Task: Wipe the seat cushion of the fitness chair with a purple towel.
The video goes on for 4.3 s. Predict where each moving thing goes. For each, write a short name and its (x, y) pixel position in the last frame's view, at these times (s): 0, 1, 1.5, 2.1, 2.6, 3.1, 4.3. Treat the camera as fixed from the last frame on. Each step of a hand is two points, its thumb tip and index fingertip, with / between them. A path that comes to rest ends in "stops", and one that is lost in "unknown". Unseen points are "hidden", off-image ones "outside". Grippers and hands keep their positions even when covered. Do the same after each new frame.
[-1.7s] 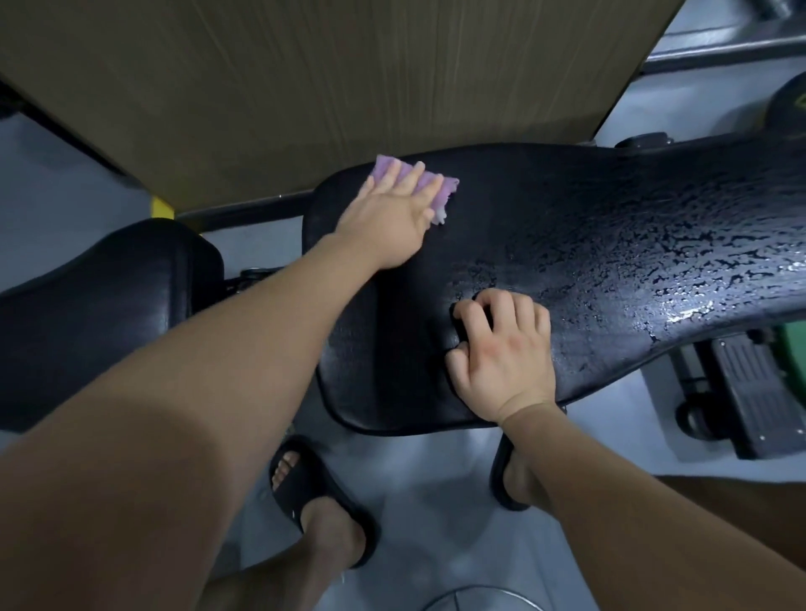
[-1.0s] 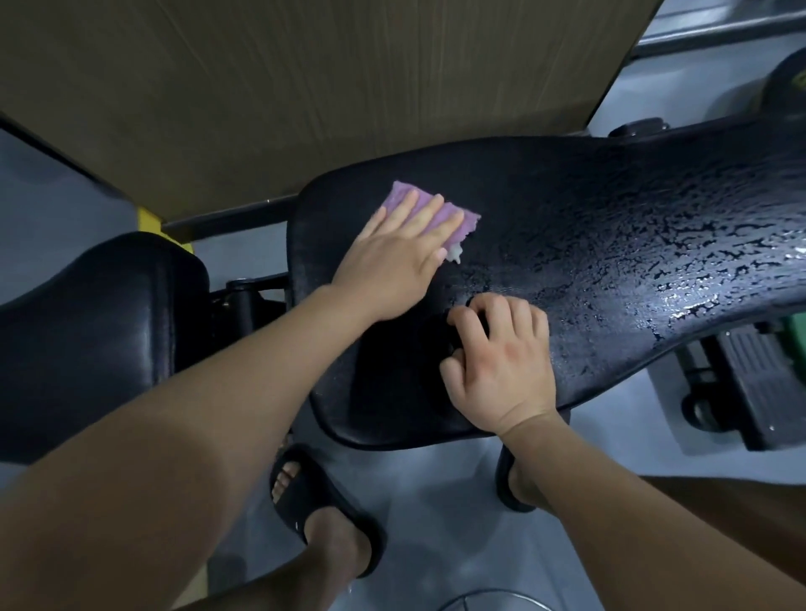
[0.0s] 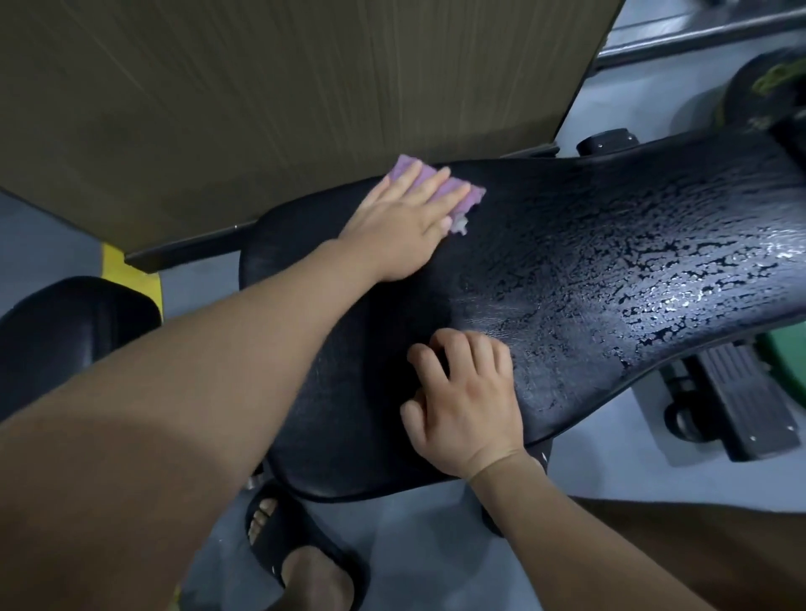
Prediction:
purple towel: (437, 190) (352, 401) (460, 364) (435, 330) (414, 380) (421, 384) (518, 373)
left hand: (444, 210)/(459, 179) (373, 433)/(378, 376) (490, 403)/(485, 339) (369, 392)/(354, 344) (355, 404)/(339, 349) (351, 406)/(337, 352) (347, 408)/(334, 354)
right hand: (416, 396)/(424, 356) (421, 393)/(428, 365) (532, 376)/(520, 359) (455, 356)/(437, 318) (446, 395)/(407, 368) (456, 396)/(411, 374) (545, 398)/(519, 367)

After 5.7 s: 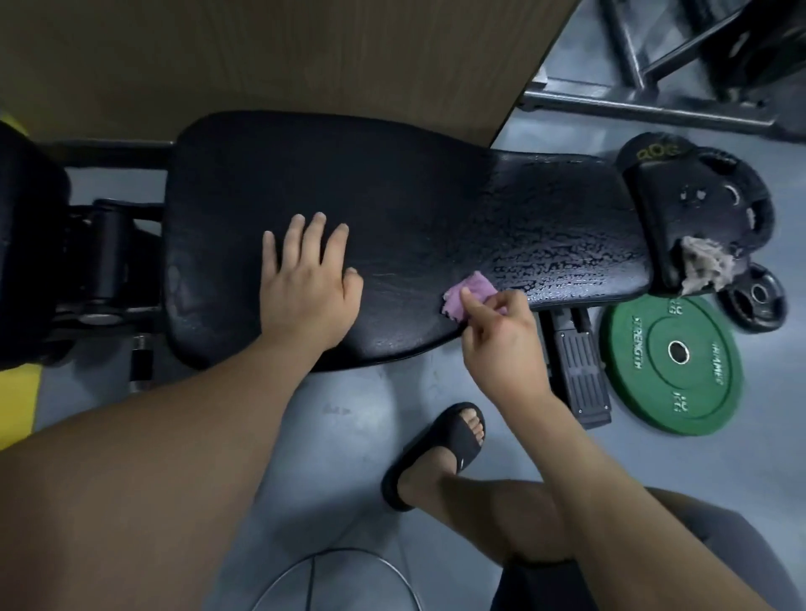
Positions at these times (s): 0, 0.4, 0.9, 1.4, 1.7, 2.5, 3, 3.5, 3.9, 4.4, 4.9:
purple towel: (470, 296) (500, 243) (456, 215) (419, 209) (408, 204) (378, 213) (378, 198) (397, 168) (404, 139) (427, 133) (460, 143)
right hand: (479, 325)/(466, 291) (508, 261)/(499, 248) (461, 234)/(459, 212) (431, 229)/(418, 203) (425, 228)/(414, 212) (394, 238)/(377, 215) (391, 225)/(379, 201) (416, 208)/(405, 171) (419, 175)/(413, 148) (438, 163)/(424, 123) (455, 192)/(455, 149)

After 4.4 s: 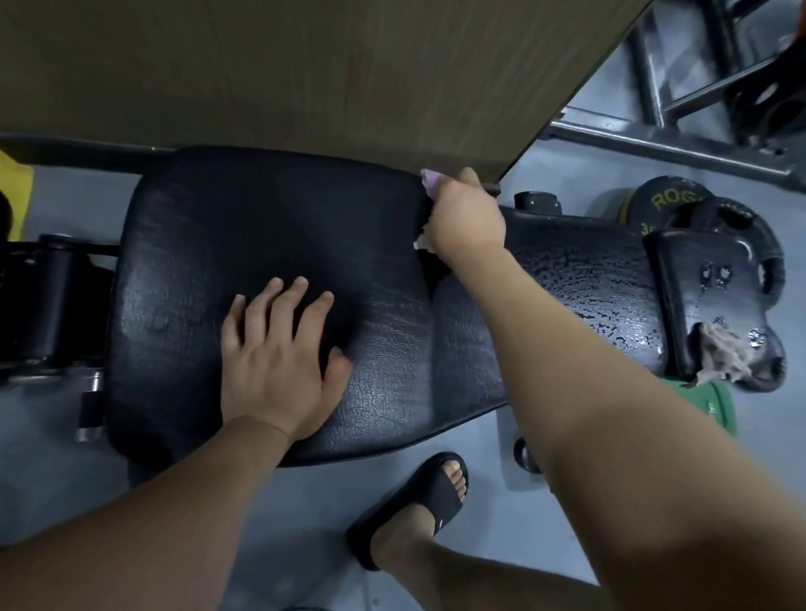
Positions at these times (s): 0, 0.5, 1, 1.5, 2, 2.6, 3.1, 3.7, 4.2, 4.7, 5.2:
purple towel: (435, 185) (469, 199) (472, 225) (474, 260) (530, 283) (499, 311) (500, 333) (512, 368) (552, 364) (571, 366) (612, 367)
left hand: (331, 347)/(317, 294) (332, 347)/(316, 295) (333, 346)/(317, 295) (331, 344)/(318, 294) (333, 343)/(318, 294) (332, 343)/(318, 296) (331, 342)/(318, 296) (442, 346)/(434, 298) (443, 348)/(431, 299) stops
right hand: (443, 220)/(431, 173) (460, 253)/(464, 204) (469, 276)/(472, 230) (479, 310)/(479, 261) (520, 330)/(538, 280) (480, 358)/(497, 306) (487, 391)/(498, 337) (517, 421)/(512, 358) (557, 416)/(552, 353) (564, 413)/(569, 358) (607, 394)/(601, 354)

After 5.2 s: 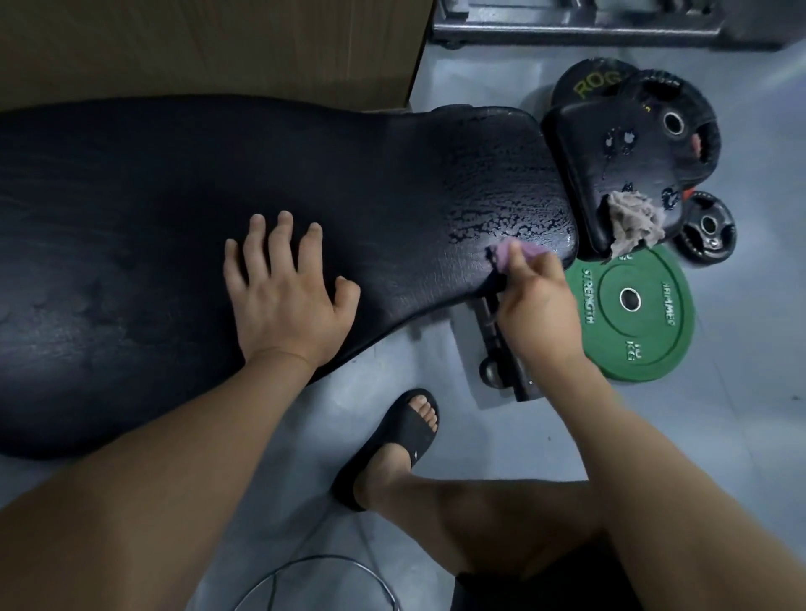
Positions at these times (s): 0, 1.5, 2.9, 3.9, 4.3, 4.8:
purple towel: (516, 256) (449, 264) (478, 174) (452, 140) (458, 119) (397, 121)
right hand: (516, 285)/(505, 247) (441, 266)/(470, 270) (482, 193)/(475, 181) (452, 187)/(437, 140) (450, 157)/(442, 111) (411, 172)/(381, 129)

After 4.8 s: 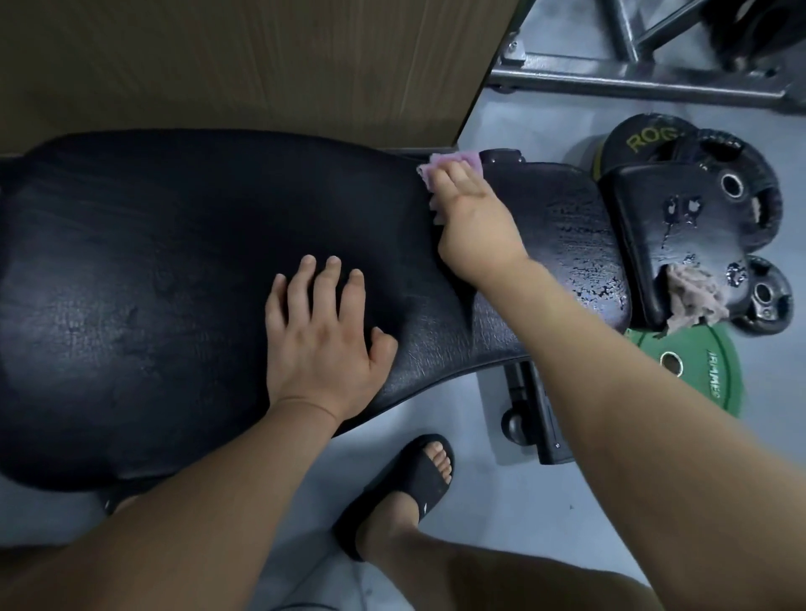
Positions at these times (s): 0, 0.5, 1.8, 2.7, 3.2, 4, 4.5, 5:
purple towel: (451, 171) (407, 201) (530, 311) (624, 306) (619, 272) (612, 250) (601, 214) (583, 173)
left hand: (370, 326)/(343, 274) (370, 326)/(343, 274) (448, 314)/(438, 271) (482, 320)/(463, 263) stops
right hand: (460, 223)/(433, 178) (424, 256)/(397, 210) (535, 364)/(519, 310) (596, 341)/(622, 295) (595, 307)/(600, 272) (596, 299)/(595, 260) (592, 260)/(581, 218) (580, 207)/(561, 179)

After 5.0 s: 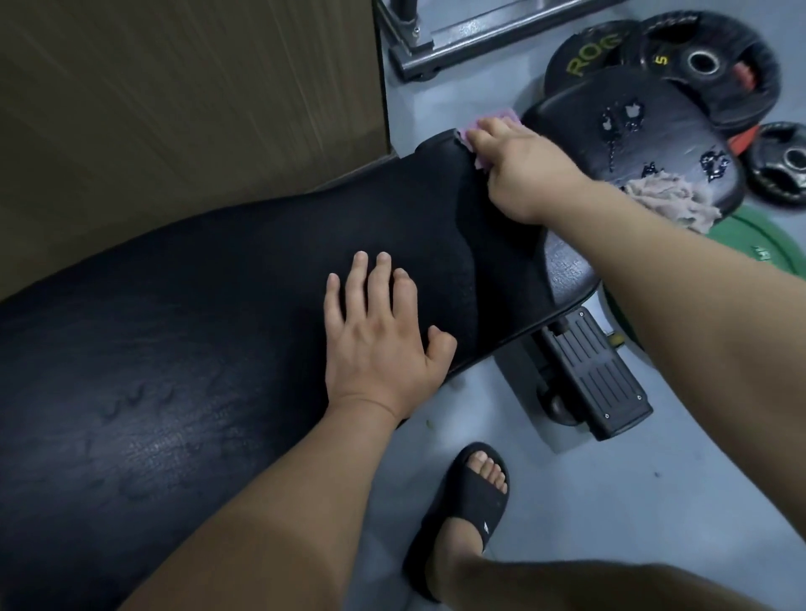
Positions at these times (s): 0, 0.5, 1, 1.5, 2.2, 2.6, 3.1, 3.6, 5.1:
purple towel: (489, 131) (442, 137) (461, 143) (482, 162) (528, 217) (539, 225) (501, 162) (431, 159) (597, 244)
right hand: (499, 167)/(472, 146) (454, 147)/(443, 134) (452, 178)/(443, 151) (467, 204)/(470, 169) (518, 264)/(518, 219) (525, 275)/(527, 227) (473, 206)/(486, 160) (424, 209)/(417, 169) (574, 259)/(589, 246)

